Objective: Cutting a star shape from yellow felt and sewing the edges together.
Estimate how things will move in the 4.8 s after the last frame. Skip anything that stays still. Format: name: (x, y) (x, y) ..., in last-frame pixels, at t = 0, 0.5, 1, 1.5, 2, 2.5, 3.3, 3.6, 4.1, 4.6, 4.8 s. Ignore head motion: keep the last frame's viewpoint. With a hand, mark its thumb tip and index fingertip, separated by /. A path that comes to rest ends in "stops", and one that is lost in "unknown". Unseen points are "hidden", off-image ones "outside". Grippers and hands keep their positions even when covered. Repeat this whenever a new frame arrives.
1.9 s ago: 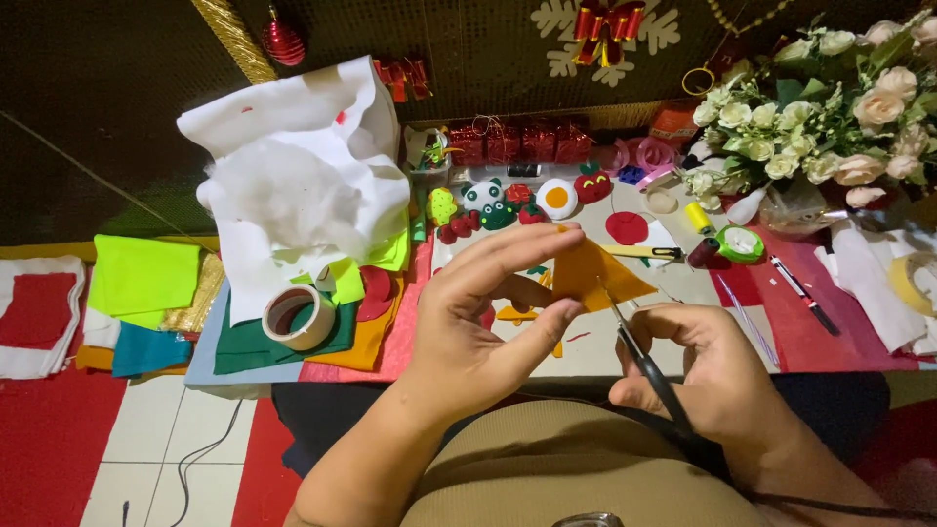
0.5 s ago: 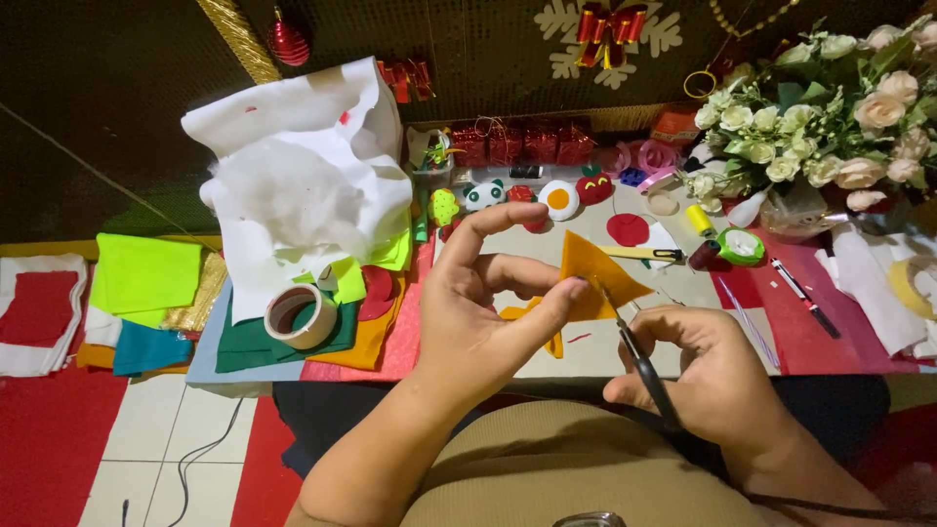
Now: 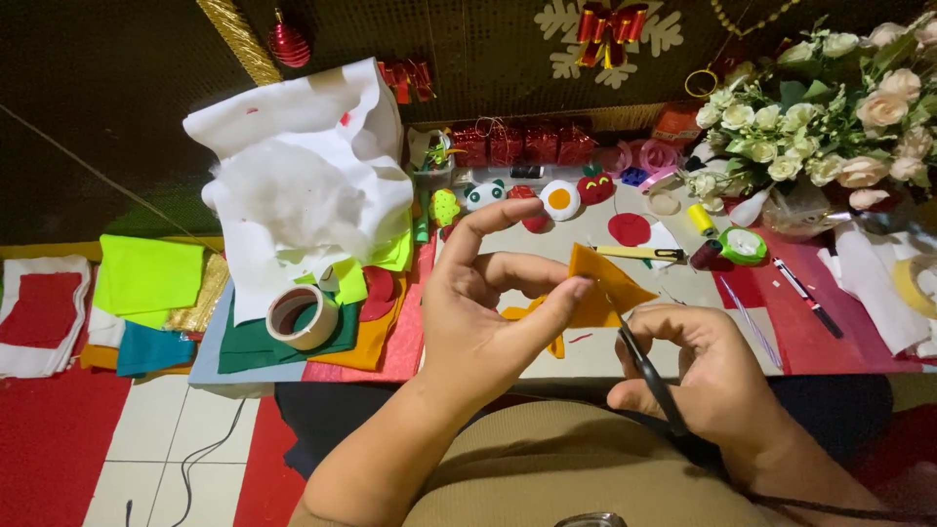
black-handled scissors: (632, 346) (629, 334) (630, 329) (632, 332) (627, 329) (626, 326) (616, 315) (608, 300) (678, 260) (657, 254) (583, 314)
yellow felt triangle: (591, 290) (591, 285) (594, 290) (595, 298) (590, 300) (590, 304) (584, 298) (575, 287) (567, 276) (555, 265) (517, 258)
left hand: (584, 283)/(538, 211) (579, 274)/(543, 211) (588, 277)/(553, 215) (587, 272)/(555, 205) (580, 267)/(543, 197) (580, 268)/(544, 206) (576, 264)/(547, 213) (564, 251)/(540, 208) (560, 242)/(519, 195) (546, 264)/(514, 228) (516, 255)/(484, 265)
right hand: (604, 393)/(630, 373) (594, 375)/(636, 365) (596, 372)/(641, 364) (600, 379)/(629, 361) (593, 379)/(601, 339) (590, 372)/(595, 338) (584, 353)/(620, 350) (574, 341)/(646, 332) (590, 288)/(634, 251) (585, 284)/(614, 244) (562, 358)/(586, 296)

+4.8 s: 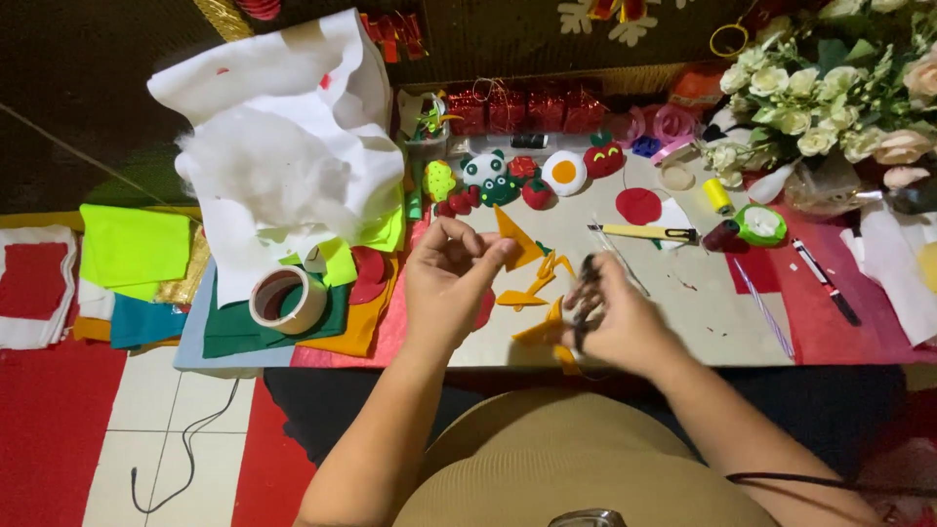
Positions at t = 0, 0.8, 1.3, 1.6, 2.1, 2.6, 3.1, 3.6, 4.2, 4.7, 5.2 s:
black-handled scissors: (587, 300) (629, 267) (618, 263) stops
yellow felt triangle: (517, 243) (530, 257) (562, 279) (570, 287) (521, 226) (508, 238) stops
small yellow felt offcut: (533, 334) (533, 334) (533, 334) (533, 334) (533, 334) (533, 334) (533, 334) (533, 334) (533, 334) (555, 248) (509, 255)
small yellow felt offcut: (520, 300) (520, 300) (520, 300) (520, 300) (520, 300) (520, 300) (520, 300) (520, 300) (520, 300) (529, 284) (498, 269)
long jagged yellow felt scrap: (556, 278) (556, 278) (556, 278) (556, 278) (556, 278) (556, 278) (556, 278) (556, 278) (556, 278) (566, 249) (588, 281)
left hand: (516, 242)/(480, 253) (517, 271)/(483, 250) (549, 297)/(502, 260) (517, 272)/(507, 253) (511, 239)/(482, 227) (486, 283)/(486, 264) (427, 293)/(420, 259) (372, 324)/(371, 322) (403, 327)/(385, 300) (511, 307)/(517, 283) (481, 286)/(474, 260)
right hand: (563, 346)/(591, 280) (624, 300)/(660, 258) (572, 310)/(579, 276) (590, 291)/(585, 293) (612, 250)/(615, 251) (610, 304)/(610, 283) (633, 308)/(637, 286) (679, 308)/(679, 306) (661, 320)/(666, 309) (578, 291)/(581, 287) (615, 295)/(613, 269)

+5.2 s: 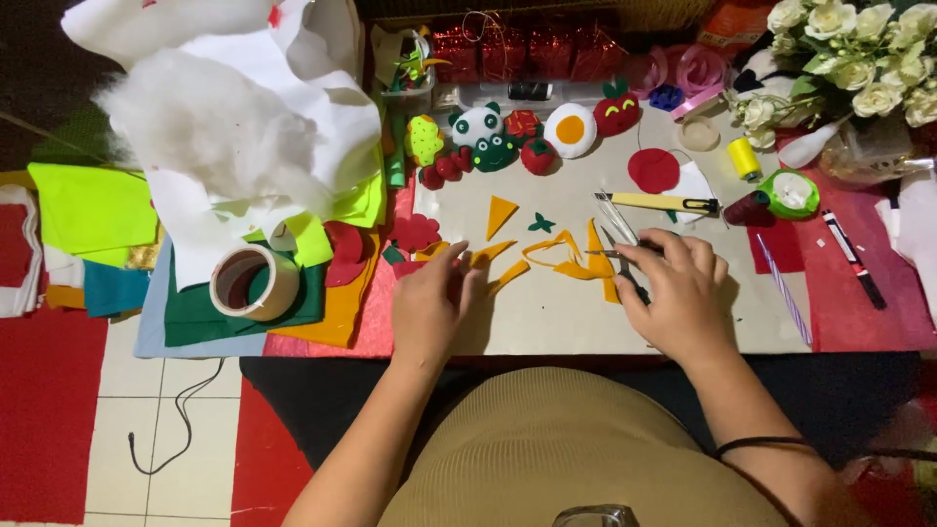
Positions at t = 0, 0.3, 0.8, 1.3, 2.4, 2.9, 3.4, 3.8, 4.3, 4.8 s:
black-handled scissors: (627, 252) (622, 252) (646, 255) (656, 259) (667, 258) stops
long jagged yellow felt scrap: (591, 263) (591, 263) (595, 244) (573, 271) stops
left hand: (473, 271)/(465, 242) (501, 304)/(485, 256) (595, 334)/(610, 268) (504, 216)/(486, 201) (540, 261)/(510, 187) (553, 297)/(517, 208) (552, 284)/(518, 204) (552, 288)/(519, 207) (551, 286)/(518, 207) (559, 301)/(520, 194)
right hand: (622, 280)/(621, 251) (618, 290)/(609, 245) (647, 299)/(673, 259) (667, 306)/(693, 280) (821, 308)/(875, 305) (876, 307)/(898, 300) (850, 326)/(867, 337) (871, 327)/(868, 339) (775, 229)/(809, 218) (631, 42)/(635, 13)

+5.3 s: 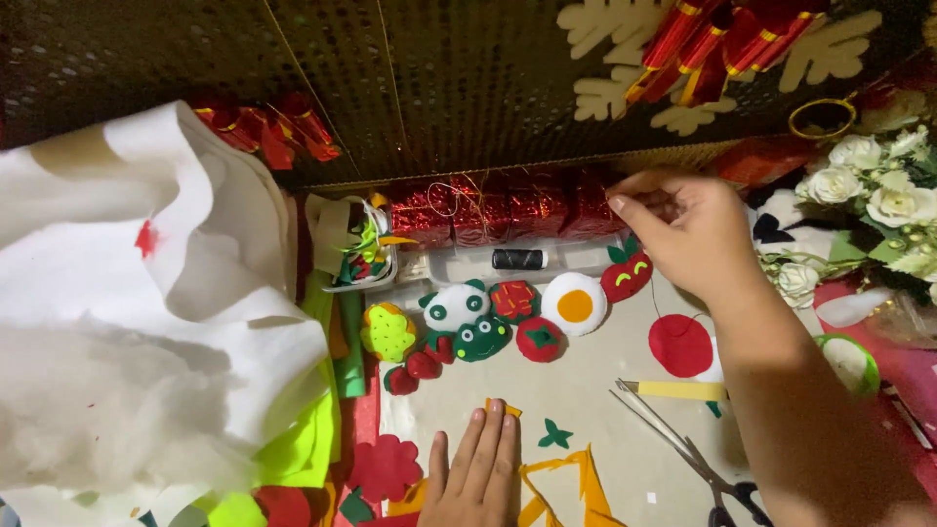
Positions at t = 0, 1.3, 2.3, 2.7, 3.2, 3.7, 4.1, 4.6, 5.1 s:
sewing needle with thread: hidden (477, 216) (468, 212) (464, 212) (477, 202) (502, 179) (591, 150) (796, 249) outside
left hand: (519, 480)/(518, 416) (514, 453)/(512, 415) (521, 482)/(517, 416) (513, 474)/(517, 415) (520, 487)/(515, 419) outside/(511, 425) outside/(511, 425) outside/(509, 445) outside
right hand: (616, 200)/(613, 194) (488, 217)/(493, 217) (478, 211)/(474, 212) (479, 210)/(471, 208) (488, 196)/(489, 197) (513, 176)/(517, 171) (588, 168)/(606, 154) (814, 252)/(830, 214) outside

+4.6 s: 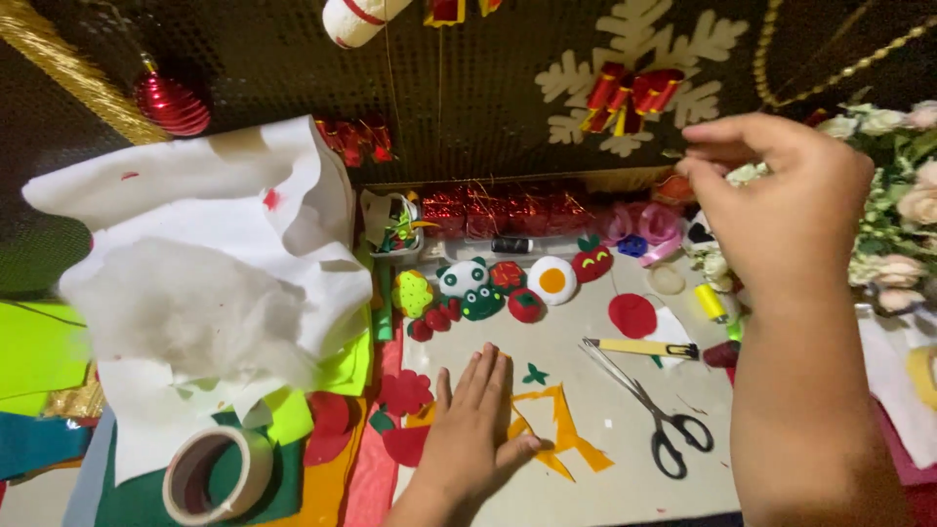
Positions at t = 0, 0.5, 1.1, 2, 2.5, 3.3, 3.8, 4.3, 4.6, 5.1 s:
sewing needle with thread: (679, 154) (669, 406) (762, 475) (723, 484) outside outside outside outside (649, 524) (661, 512)
left hand: (550, 433)/(508, 355) (634, 493)/(617, 422) (603, 507)/(603, 510) outside outside outside (581, 490)/(586, 473) (626, 510)/(608, 506) (624, 496)/(619, 499) (639, 519)/outside
right hand: (692, 157)/(693, 128) (683, 423)/(685, 359) (752, 452)/(767, 429) (797, 482)/(744, 479) outside outside outside outside outside (680, 516)/(681, 521)

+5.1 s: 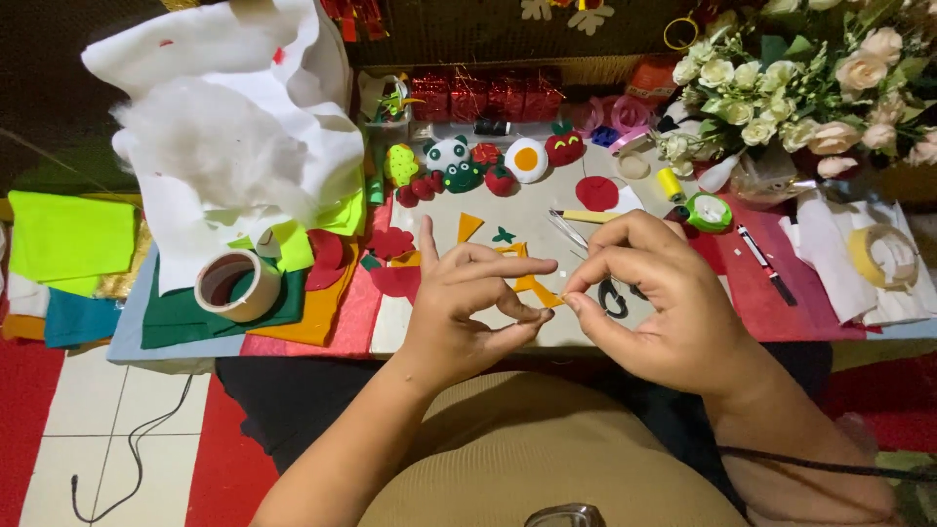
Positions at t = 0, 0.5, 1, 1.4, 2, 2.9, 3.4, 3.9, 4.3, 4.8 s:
yellow felt triangle: (468, 225) (468, 225) (468, 225) (468, 225) (479, 207) (598, 328) (561, 369) (570, 391) (575, 401) (560, 418)
sewing needle with thread: (562, 297) (578, 298) (638, 288) (637, 274) (631, 282) (584, 321) (573, 331) (603, 366) (609, 382) (596, 387)
left hand: (549, 315)/(522, 327) (526, 303)/(482, 294) (508, 280)/(513, 253) (466, 234)/(460, 222) (466, 210)/(463, 217) (558, 323)/(515, 264) (540, 330)/(500, 272) (553, 362)/(518, 303) (544, 365)/(508, 272) (546, 381)/(516, 306)
right hand: (573, 292)/(573, 294) (588, 292)/(588, 296) (649, 286)/(651, 285) (648, 280)/(650, 273) (640, 286)/(642, 282) (581, 326)/(592, 323) (586, 352)/(587, 327) (651, 404)/(651, 365) (643, 426)/(666, 416) (620, 428)/(653, 424)

